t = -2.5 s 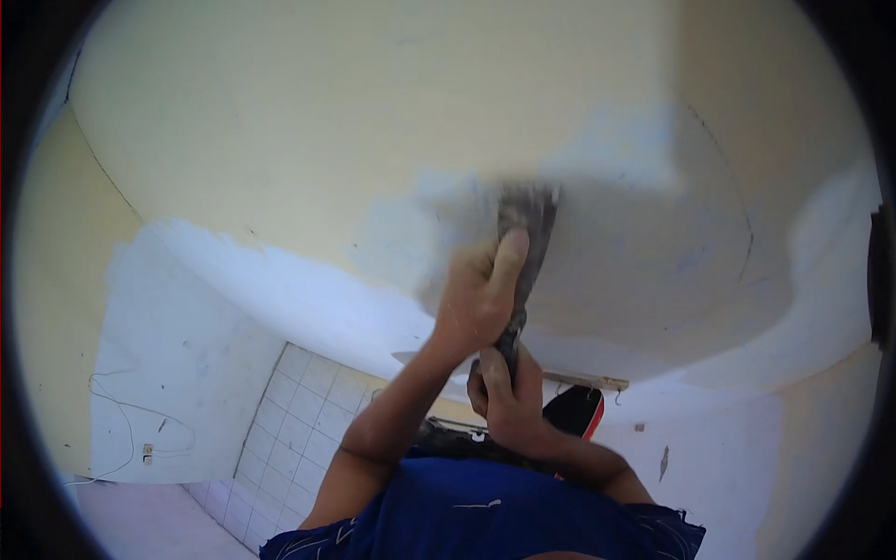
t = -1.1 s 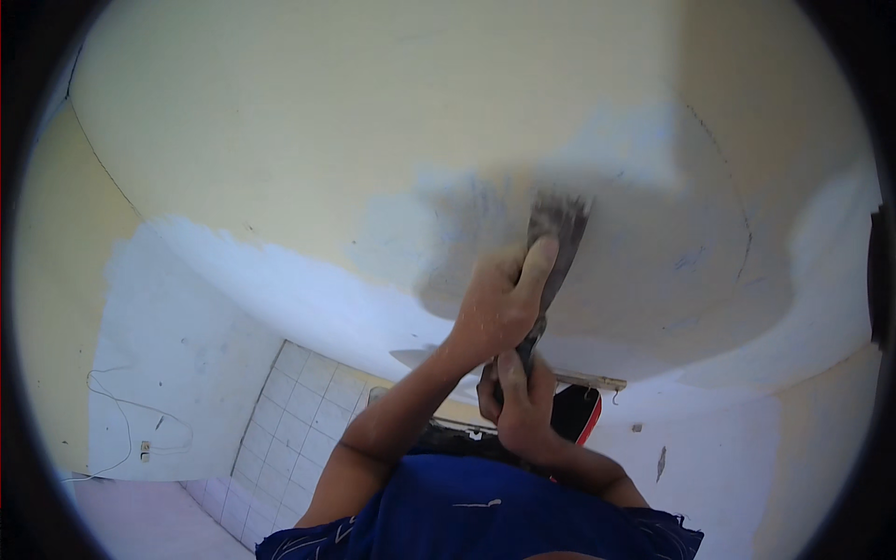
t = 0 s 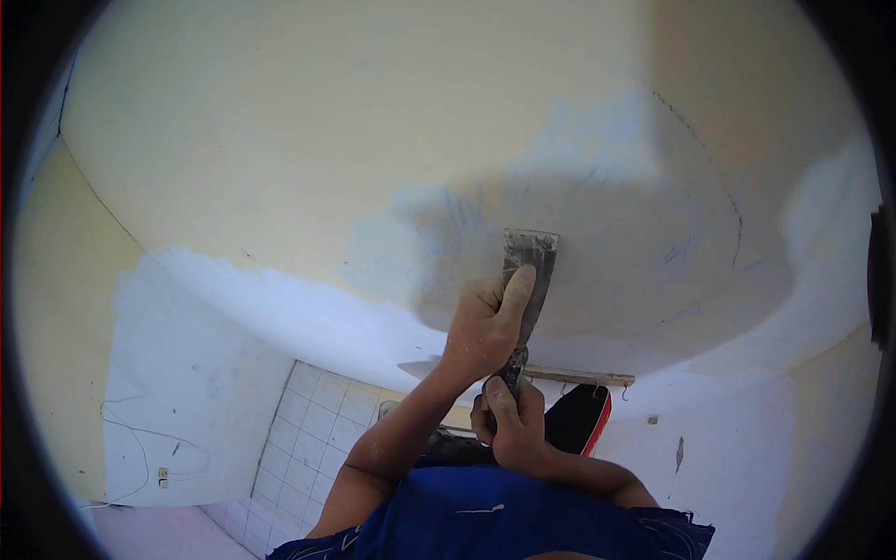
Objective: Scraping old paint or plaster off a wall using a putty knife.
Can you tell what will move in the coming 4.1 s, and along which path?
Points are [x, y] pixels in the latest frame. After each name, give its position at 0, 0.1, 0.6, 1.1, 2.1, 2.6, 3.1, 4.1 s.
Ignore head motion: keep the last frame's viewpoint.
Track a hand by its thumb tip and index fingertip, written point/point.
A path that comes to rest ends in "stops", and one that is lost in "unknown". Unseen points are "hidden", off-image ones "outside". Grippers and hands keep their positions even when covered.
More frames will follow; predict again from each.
metal putty knife with black handle: [524, 312] [524, 317] [516, 314] [519, 307] [516, 288] [511, 304] [511, 296] [515, 280]
left hand: [527, 270]/[521, 321] [530, 260]/[522, 317] [514, 271]/[506, 323] [515, 259]/[509, 310] [514, 237]/[511, 297] [508, 251]/[503, 305] [508, 237]/[509, 296] [512, 225]/[510, 288]
right hand: [492, 380]/[488, 400] [487, 389]/[481, 411] [479, 375]/[477, 396] [489, 369]/[483, 389] [483, 364]/[481, 382] [482, 369]/[477, 390] [480, 366]/[476, 385] [483, 353]/[478, 373]

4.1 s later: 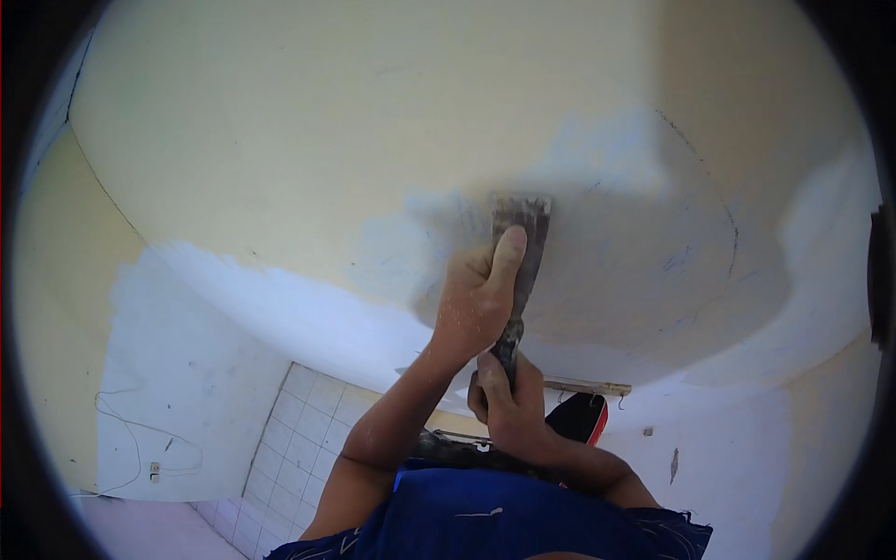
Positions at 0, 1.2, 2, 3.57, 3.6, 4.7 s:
metal putty knife with black handle: [517, 286] [507, 286] [499, 283] [491, 281] [491, 280] [480, 272]
left hand: [514, 233]/[511, 293] [499, 228]/[496, 290] [495, 228]/[490, 289] [482, 225]/[478, 288] [483, 227]/[479, 290] [471, 212]/[474, 276]
right hand: [484, 355]/[479, 374] [477, 354]/[472, 376] [467, 356]/[466, 379] [457, 359]/[458, 379] [460, 359]/[460, 379] [447, 354]/[450, 381]

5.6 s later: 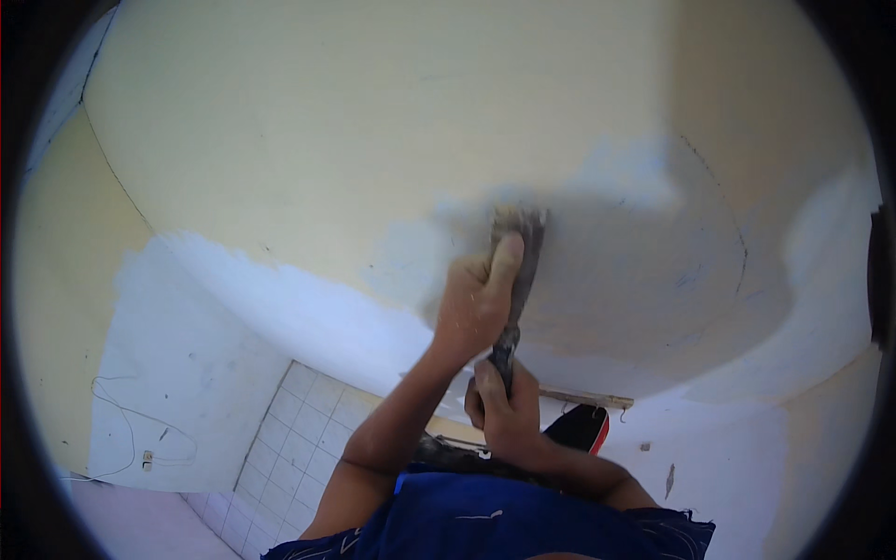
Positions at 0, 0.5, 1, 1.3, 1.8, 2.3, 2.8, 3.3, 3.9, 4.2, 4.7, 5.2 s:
metal putty knife with black handle: [515, 293] [527, 295] [537, 281] [538, 290] [540, 281] [539, 289] [540, 277] [543, 279] [542, 282] [537, 287] [545, 265] [544, 275]
left hand: [510, 235]/[501, 294] [528, 235]/[520, 295] [538, 223]/[523, 286] [542, 232]/[526, 293] unknown
right hand: [482, 360]/[478, 381] [492, 362]/[485, 384] [497, 354]/[490, 379] [504, 355]/[495, 378] [499, 358]/[492, 384] [501, 359]/[495, 383] [498, 353]/[494, 376] [502, 354]/[497, 380] [500, 359]/[496, 382] [503, 354]/[496, 382] [506, 340]/[497, 369] [502, 353]/[496, 377]

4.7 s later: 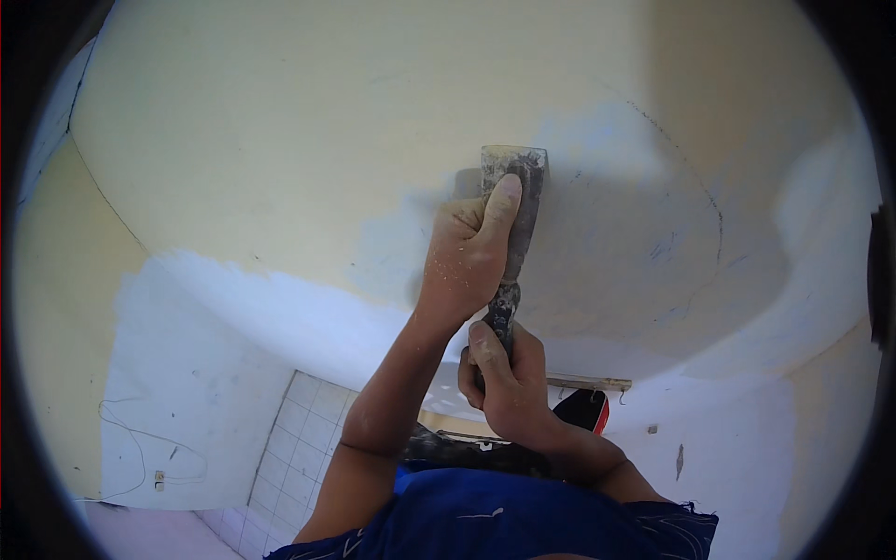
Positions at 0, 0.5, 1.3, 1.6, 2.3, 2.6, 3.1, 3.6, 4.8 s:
metal putty knife with black handle: [511, 246] [511, 256] [566, 368] [559, 356] [578, 362] [539, 331] [556, 338] [507, 366] [480, 260]
left hand: [510, 180]/[505, 249] [510, 195]/[506, 262] [473, 169]/[425, 107] [589, 263]/[599, 198] [436, 307]/[394, 273] [419, 401]/[409, 392] [479, 384]/[478, 370] [514, 385]/[515, 384] [461, 225]/[482, 263]
right hand: [478, 323]/[474, 353] [477, 337]/[474, 361] [551, 415]/[552, 426] [548, 406]/[548, 416] [581, 402]/[574, 406] [550, 384]/[550, 378] [571, 388]/[561, 389] [533, 417]/[541, 406] [472, 339]/[479, 336]

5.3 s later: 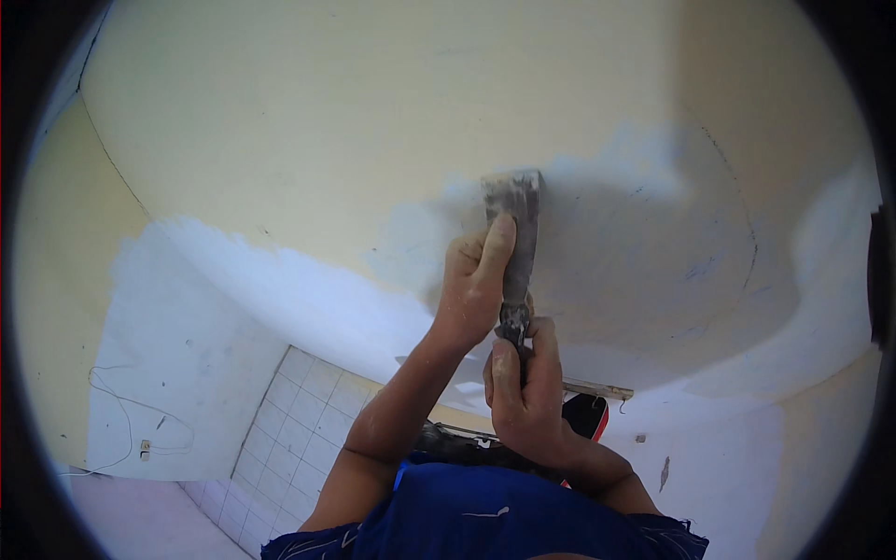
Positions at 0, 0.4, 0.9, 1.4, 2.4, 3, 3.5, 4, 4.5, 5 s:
metal putty knife with black handle: [517, 262] [513, 268] [512, 275] [504, 262] [498, 267] [489, 259] [491, 268] [495, 249] [500, 264] [506, 260]
left hand: [502, 220]/[518, 266] [501, 223]/[516, 268] [500, 224]/[512, 266] [490, 215]/[506, 266] [484, 214]/[495, 267] [475, 207]/[488, 264] [476, 215]/[486, 267] [480, 197]/[491, 253] [486, 211]/[498, 261] [493, 206]/[503, 262]
right hand: [494, 352]/[503, 346] [490, 354]/[499, 346] [488, 353]/[501, 347] [479, 349]/[493, 343] [477, 343]/[490, 337] [466, 343]/[482, 338] [470, 341]/[485, 339] [472, 330]/[488, 330] [478, 341]/[485, 343] [482, 338]/[495, 339]

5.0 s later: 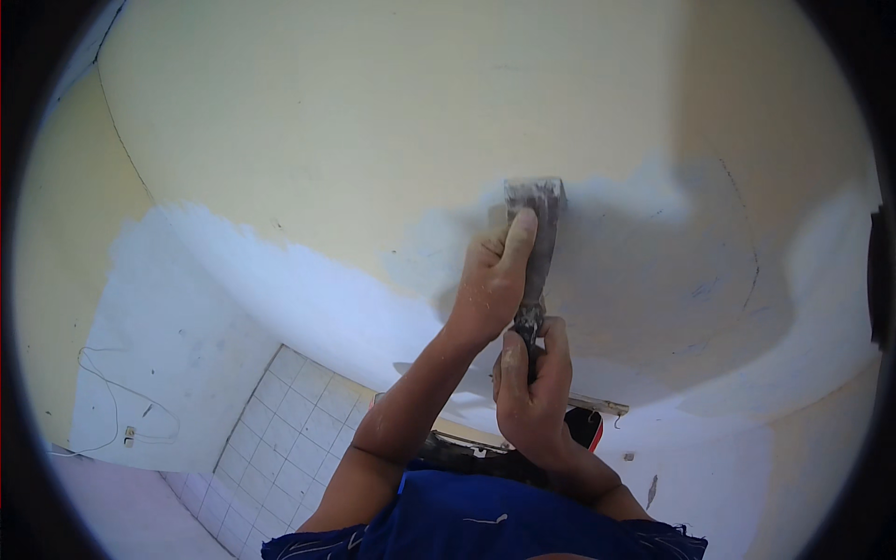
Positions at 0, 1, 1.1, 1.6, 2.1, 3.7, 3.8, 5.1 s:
metal putty knife with black handle: [533, 267] [589, 383] [598, 379] [610, 387] [591, 316] [585, 269] [583, 272] [591, 282]
left hand: [526, 214]/[531, 269] [473, 192]/[428, 132] [515, 200]/[481, 139] [565, 247]/[551, 178] [588, 318]/[587, 314] [581, 224]/[579, 274] [581, 229]/[578, 277] [595, 232]/[586, 282]
right hand: [505, 342]/[516, 343] [573, 426]/[577, 426] [578, 423]/[582, 424] [613, 421]/[594, 424] [577, 376]/[589, 358] [557, 335]/[557, 333] [555, 339]/[555, 336] [570, 337]/[570, 337]

